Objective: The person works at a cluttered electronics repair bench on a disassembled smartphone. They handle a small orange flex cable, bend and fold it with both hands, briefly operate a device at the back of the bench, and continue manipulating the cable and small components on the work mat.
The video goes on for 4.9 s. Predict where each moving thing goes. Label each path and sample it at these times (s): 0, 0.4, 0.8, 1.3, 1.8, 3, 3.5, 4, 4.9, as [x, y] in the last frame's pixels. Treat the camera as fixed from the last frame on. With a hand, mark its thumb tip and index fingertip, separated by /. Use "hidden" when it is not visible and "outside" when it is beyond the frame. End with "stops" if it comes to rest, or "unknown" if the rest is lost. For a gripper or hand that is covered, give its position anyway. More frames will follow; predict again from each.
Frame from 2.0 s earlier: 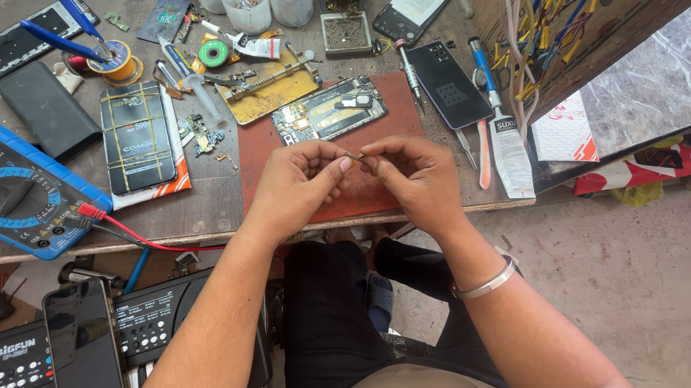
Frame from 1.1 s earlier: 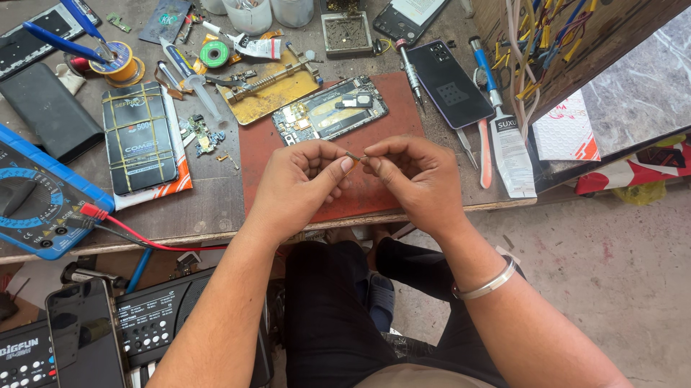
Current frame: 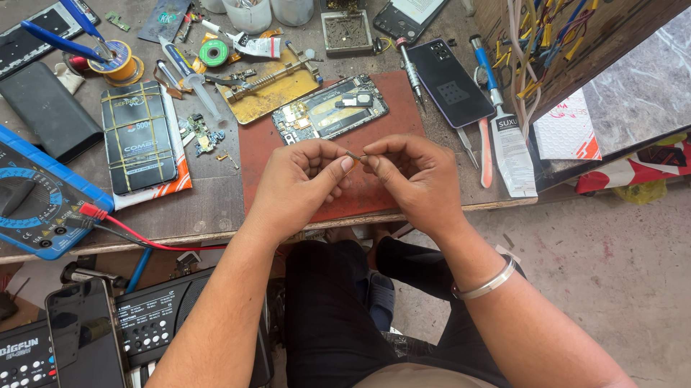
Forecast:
orange flex cable: [355, 156] [353, 155] [357, 163] [358, 163] [358, 162] [358, 175] [340, 169] stops
black smartphone with clock lock screen: [85, 336] [85, 336] [85, 336] [85, 336] [85, 336] [85, 336] [85, 336] [84, 316] [87, 324]
left hand: [348, 163]/[353, 162] [350, 162]/[353, 162] [357, 169]/[354, 171] [356, 167]/[353, 171] [354, 167]/[354, 168] [372, 159]/[364, 136] [237, 339]/[216, 316] [106, 304]/[5, 319] [137, 320]/[19, 325]
right hand: [373, 159]/[369, 151] [384, 147]/[377, 144] [368, 165]/[367, 163] [373, 164]/[364, 159] [368, 164]/[366, 162] [363, 151]/[362, 153] [370, 140]/[370, 146] [373, 152]/[371, 153] [377, 155]/[377, 157]

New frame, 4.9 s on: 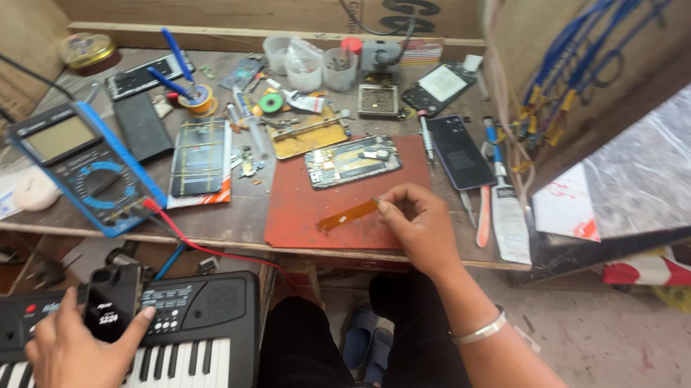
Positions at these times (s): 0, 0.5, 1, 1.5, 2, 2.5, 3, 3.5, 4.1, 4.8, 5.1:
orange flex cable: [348, 216] [352, 206] [352, 203] [353, 205] [350, 207] [349, 210] [366, 205] [374, 191] [364, 196] [345, 217] [368, 208]
left hand: [150, 315]/[61, 295] [150, 324]/[55, 296] [147, 333]/[41, 294] [143, 323]/[28, 292] [141, 310]/[26, 299] [142, 308]/[27, 298] [370, 234]/[362, 197] [361, 206]/[363, 208] [350, 190]/[352, 188] [344, 190]/[344, 165] [364, 210]/[371, 202]
right hand: [383, 205]/[384, 207] [383, 210]/[384, 210] [383, 211]/[383, 211] [383, 211]/[384, 211] [383, 211]/[383, 210] [383, 210]/[384, 210] [386, 210]/[386, 210] [386, 205]/[385, 207] [393, 197]/[380, 190] [398, 195]/[385, 185] [419, 183]/[407, 171]

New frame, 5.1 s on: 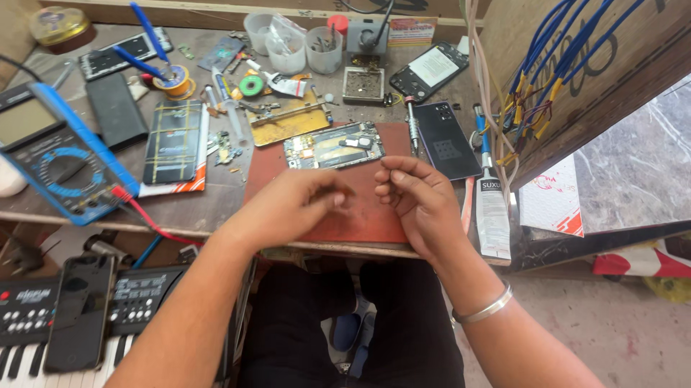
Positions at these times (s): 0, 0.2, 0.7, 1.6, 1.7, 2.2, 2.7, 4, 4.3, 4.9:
orange flex cable: [332, 204] [347, 204] [322, 195] stops
left hand: [340, 201]/[348, 193] [347, 214]/[362, 196] [347, 212]/[350, 194] [315, 177]/[312, 170] [313, 178]/[311, 171] [310, 182]/[306, 178] [311, 185]/[306, 183] [311, 183]/[305, 183] [310, 188]/[304, 186] [315, 192]/[309, 193]
right hand: [398, 174]/[386, 161] [391, 172]/[378, 162] [372, 186]/[358, 182] [341, 165]/[333, 171] [339, 170]/[330, 173] [330, 177]/[324, 182] [326, 185]/[320, 187] [328, 183]/[318, 184] [325, 189]/[317, 189] [331, 181]/[321, 183]

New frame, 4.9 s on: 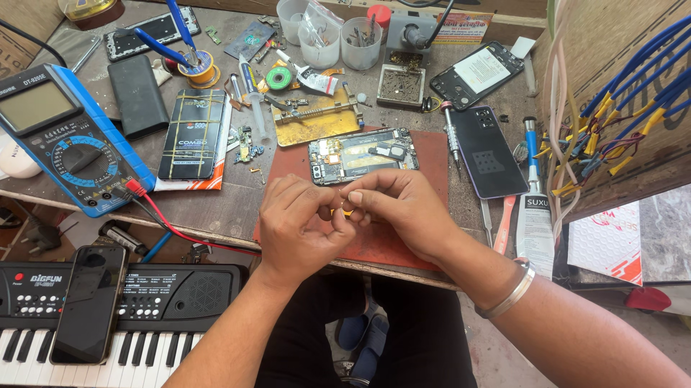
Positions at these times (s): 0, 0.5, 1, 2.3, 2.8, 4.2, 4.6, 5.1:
left hand: [339, 207]/[332, 209] [319, 220]/[314, 221] [324, 212]/[317, 217] [448, 252]/[450, 237] [431, 238]/[432, 228] [426, 228]/[427, 221] stops
right hand: [357, 195]/[346, 196] [368, 177]/[361, 182] [445, 183]/[428, 225] [447, 214]/[440, 223] [438, 209]/[432, 228] [436, 203]/[431, 224] stops

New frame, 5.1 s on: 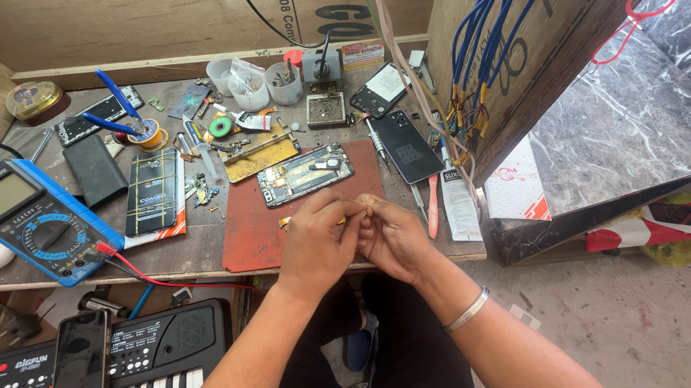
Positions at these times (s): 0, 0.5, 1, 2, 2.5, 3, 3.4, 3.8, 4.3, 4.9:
left hand: [360, 213]/[360, 207] [362, 210]/[357, 206] [360, 212]/[356, 209] [356, 211]/[354, 204] [355, 207]/[353, 202] [355, 209]/[353, 201] [356, 208]/[354, 203] [358, 210]/[355, 204] [359, 216]/[351, 205] [342, 289]/[337, 290]
right hand: [370, 195]/[368, 212] [369, 198]/[363, 206] [367, 198]/[362, 209] [366, 197]/[363, 208] [364, 197]/[361, 204] [366, 198]/[363, 206] [366, 194]/[363, 207] [367, 192]/[358, 202] [365, 192]/[361, 207] [368, 197]/[376, 213]

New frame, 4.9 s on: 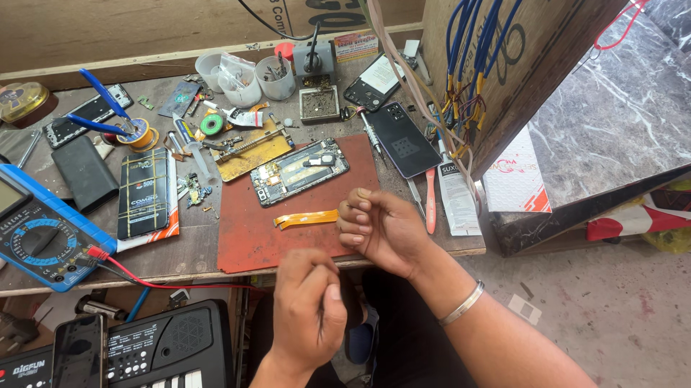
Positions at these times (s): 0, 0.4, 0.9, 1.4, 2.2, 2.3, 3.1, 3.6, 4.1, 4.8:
left hand: [339, 288]/[334, 289] [344, 277]/[341, 265] [346, 240]/[342, 237] [342, 235]/[338, 234] [341, 233]/[336, 234] [341, 234]/[338, 233] [337, 235]/[330, 234] [360, 266]/[343, 270] [348, 238]/[344, 231] [351, 238]/[346, 229]
right hand: [364, 193]/[372, 209] [375, 191]/[391, 214] [374, 194]/[386, 217] [371, 198]/[382, 220] [372, 196]/[383, 217] [374, 194]/[386, 215] [373, 197]/[386, 216] [378, 194]/[394, 215] stops

